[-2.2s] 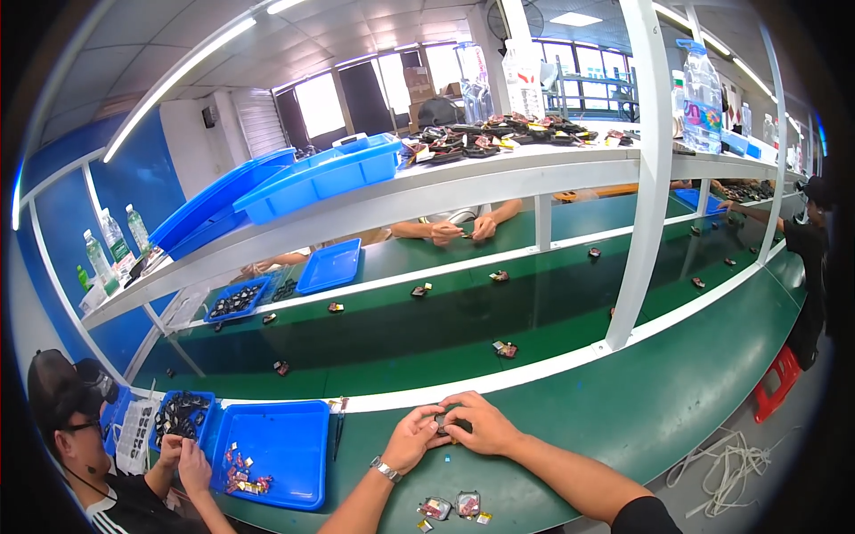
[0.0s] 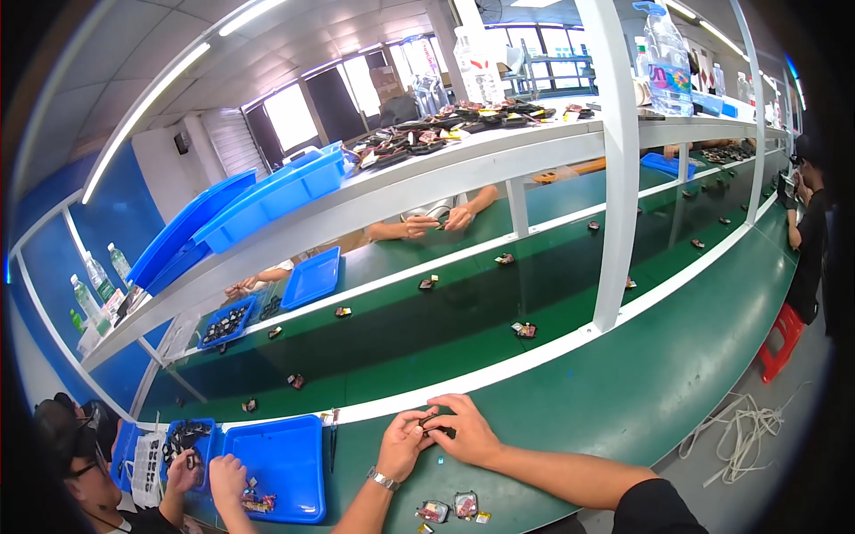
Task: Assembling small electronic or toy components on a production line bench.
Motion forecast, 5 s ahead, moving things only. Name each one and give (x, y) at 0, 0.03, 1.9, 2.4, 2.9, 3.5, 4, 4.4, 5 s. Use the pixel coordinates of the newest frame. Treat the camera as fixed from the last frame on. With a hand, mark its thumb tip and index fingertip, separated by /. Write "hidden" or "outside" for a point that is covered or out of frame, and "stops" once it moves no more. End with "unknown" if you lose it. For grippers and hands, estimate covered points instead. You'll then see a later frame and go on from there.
small black electronic module with battery: (432, 422) (432, 422) (429, 425) (432, 429) (436, 429) (470, 344) stops
small black electronic module with battery: (465, 505) (465, 505) (465, 505) (465, 505) (465, 505) (465, 505) (465, 505) (459, 450) (438, 436)
left hand: (421, 426)/(423, 416) (421, 426)/(423, 415) (420, 422)/(420, 413) (423, 424)/(425, 415) (429, 428)/(427, 416) (416, 414)/(412, 400) (427, 421)/(432, 415) stops
right hand: (434, 433)/(428, 425) (435, 432)/(429, 424) (432, 425)/(427, 415) (433, 424)/(431, 413) (436, 423)/(435, 414) (475, 337)/(480, 328) (474, 489)/(465, 482) (461, 437)/(458, 433) (442, 421)/(444, 416)

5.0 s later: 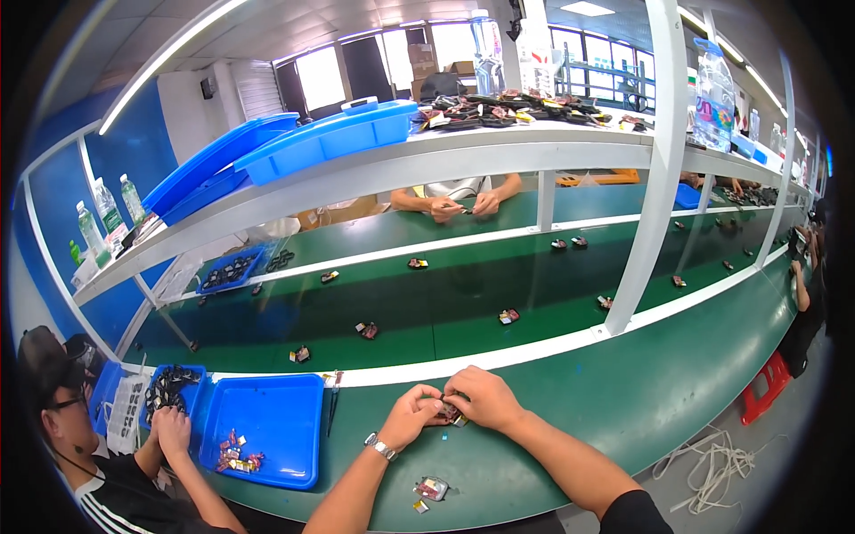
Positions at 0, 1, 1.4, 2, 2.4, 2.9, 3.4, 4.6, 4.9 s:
right hand: (452, 397)/(454, 393) (458, 412)/(455, 403) (452, 408)/(450, 402) (448, 411)/(445, 403) (447, 410)/(441, 402) (443, 409)/(438, 400) (444, 410)/(438, 401) (445, 404)/(447, 395) (448, 400)/(448, 389)

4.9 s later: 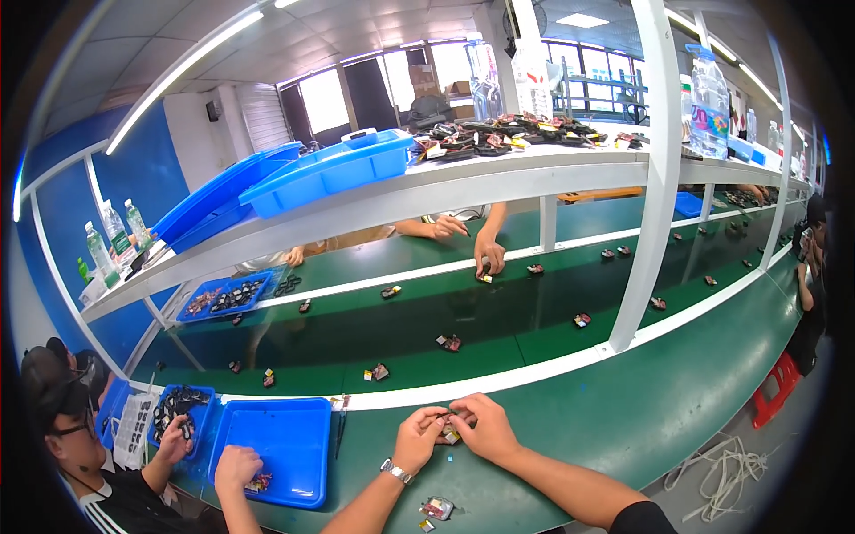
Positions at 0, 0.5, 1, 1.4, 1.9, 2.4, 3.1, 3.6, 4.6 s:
small black electronic module with battery: (448, 427) (448, 423) (498, 377) (530, 344) stops
small black electronic module with battery: (449, 343) (449, 343) (449, 343) (417, 400) (429, 439) (442, 431) (454, 434) (467, 427) (467, 420)
left hand: (442, 421)/(446, 413) (442, 424)/(441, 408) (437, 418)/(438, 406) (429, 409)/(440, 406) (440, 419)/(450, 407) (446, 425)/(452, 411) stops
right hand: (453, 420)/(453, 410) (451, 418)/(452, 408) (481, 343)/(495, 326) (466, 395)/(453, 359) (464, 427)/(453, 410) (462, 433)/(458, 425) (460, 434)/(456, 428) (454, 433)/(449, 426) (452, 434)/(445, 426)

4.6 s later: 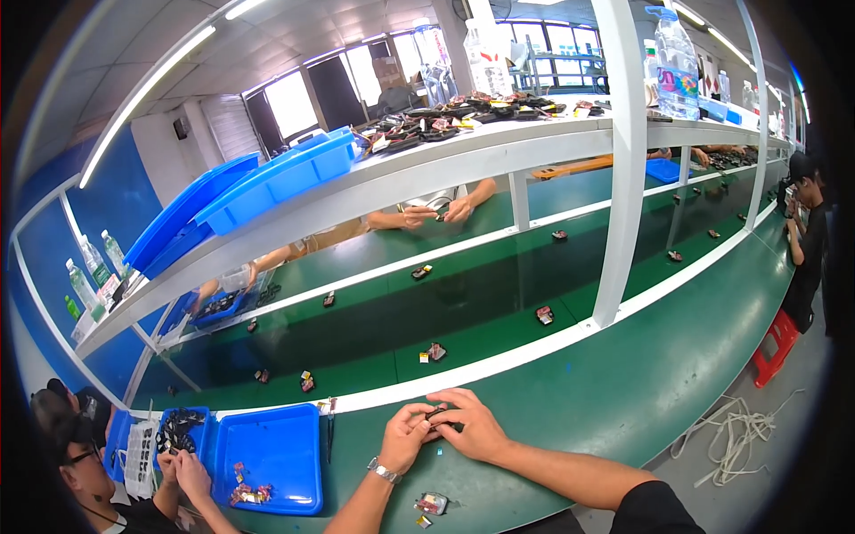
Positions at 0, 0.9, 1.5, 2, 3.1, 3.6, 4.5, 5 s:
small black electronic module with battery: (438, 418) (431, 419) (434, 424) (439, 420) (511, 334) stops
small black electronic module with battery: (434, 352) (434, 352) (434, 352) (434, 352) (469, 352) (420, 439) (428, 428) (434, 428)
right hand: (440, 427)/(432, 420) (441, 421)/(440, 413) (442, 417)/(441, 407) (443, 414)/(444, 406) (481, 355)/(479, 329) (458, 435)/(436, 411) (449, 428)/(445, 424) (447, 434)/(445, 428)

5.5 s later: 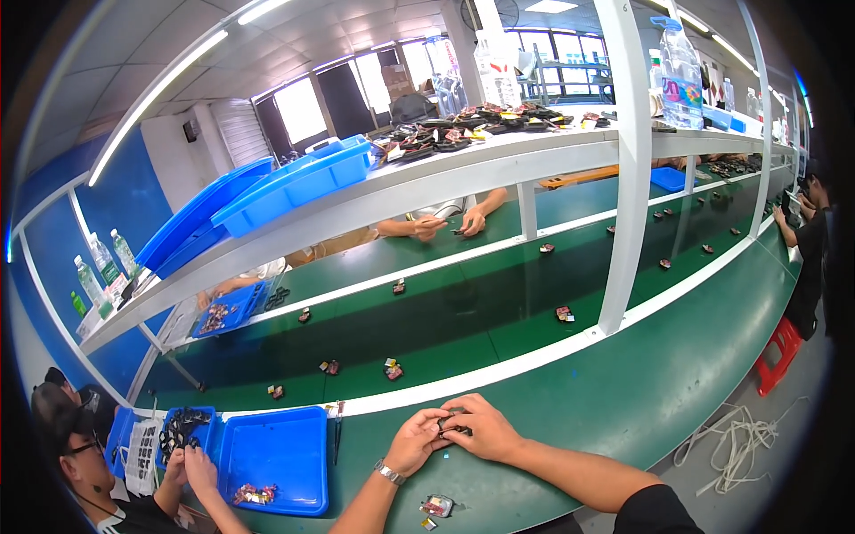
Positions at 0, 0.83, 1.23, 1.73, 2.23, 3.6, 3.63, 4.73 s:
small black electronic module with battery: (446, 427) (443, 424) (445, 421) (443, 421) (442, 421) (448, 417) (447, 410) (531, 325)
small black electronic module with battery: (393, 368) (393, 368) (393, 368) (393, 368) (393, 368) (393, 368) (393, 368) (396, 457)
right hand: (448, 435)/(445, 427) (449, 431)/(443, 424) (448, 431)/(440, 422) (449, 430)/(439, 423) (451, 425)/(448, 418) (455, 408)/(455, 399) (457, 403)/(458, 394) (461, 435)/(451, 407)

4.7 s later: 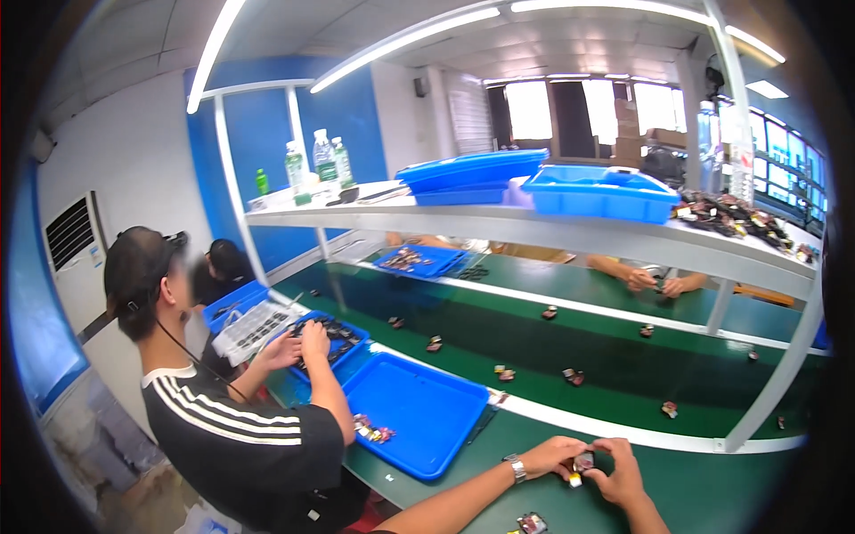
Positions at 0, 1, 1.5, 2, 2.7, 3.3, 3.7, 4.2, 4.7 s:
small black electronic module with battery: (584, 462) (602, 431) (636, 442) (626, 448) (639, 451) (644, 443) (646, 441) (632, 450) (622, 445)
left hand: (583, 443)/(593, 452) (572, 448)/(584, 440) (579, 455)/(590, 447) (576, 453)/(587, 446) (573, 459)/(586, 445) (575, 456)/(585, 446) stops
right hand: (587, 474)/(598, 446) (589, 466)/(592, 455) (597, 466)/(593, 457) (592, 467)/(587, 459) (585, 464)/(587, 458) (584, 469)/(584, 460) (583, 463)/(585, 455) stops

